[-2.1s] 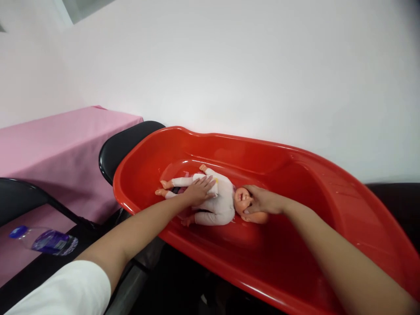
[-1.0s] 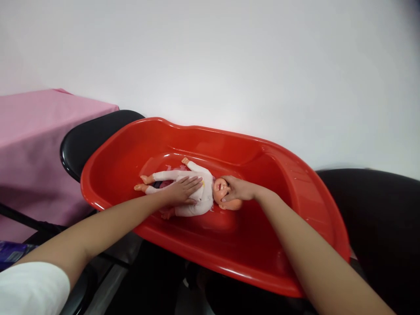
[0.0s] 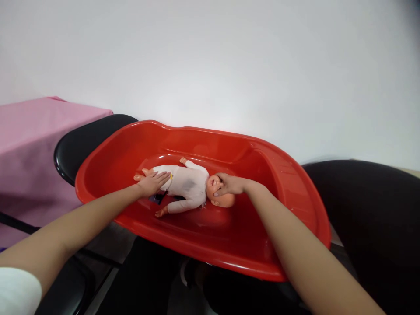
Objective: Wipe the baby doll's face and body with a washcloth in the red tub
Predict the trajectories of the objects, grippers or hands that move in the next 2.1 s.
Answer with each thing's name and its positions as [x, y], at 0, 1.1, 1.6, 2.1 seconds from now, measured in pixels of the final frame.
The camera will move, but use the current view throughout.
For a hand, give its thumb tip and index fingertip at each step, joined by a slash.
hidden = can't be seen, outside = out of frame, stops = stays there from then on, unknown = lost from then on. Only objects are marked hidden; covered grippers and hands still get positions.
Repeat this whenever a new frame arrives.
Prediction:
white washcloth: [164, 179] [178, 197] [167, 175] [177, 188]
left hand: [162, 189]/[172, 179] [168, 199]/[184, 197] [163, 183]/[172, 172] [168, 198]/[182, 198]

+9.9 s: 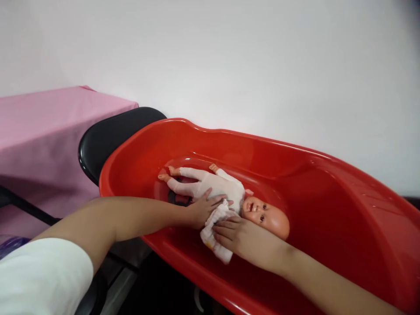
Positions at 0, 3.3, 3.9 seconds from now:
white washcloth: [218, 233] [237, 258] [236, 243]
left hand: [214, 221]/[231, 214] [217, 236]/[237, 225] [213, 195]/[227, 186]
right hand: [222, 240]/[212, 239] [241, 252]/[241, 261] [238, 232]/[237, 238]

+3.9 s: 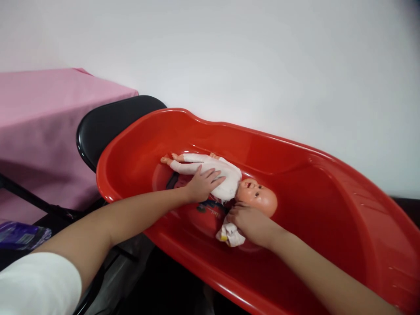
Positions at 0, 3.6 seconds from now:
baby doll: [220, 179] [231, 171]
left hand: [211, 189]/[225, 180] [219, 166]/[231, 161]

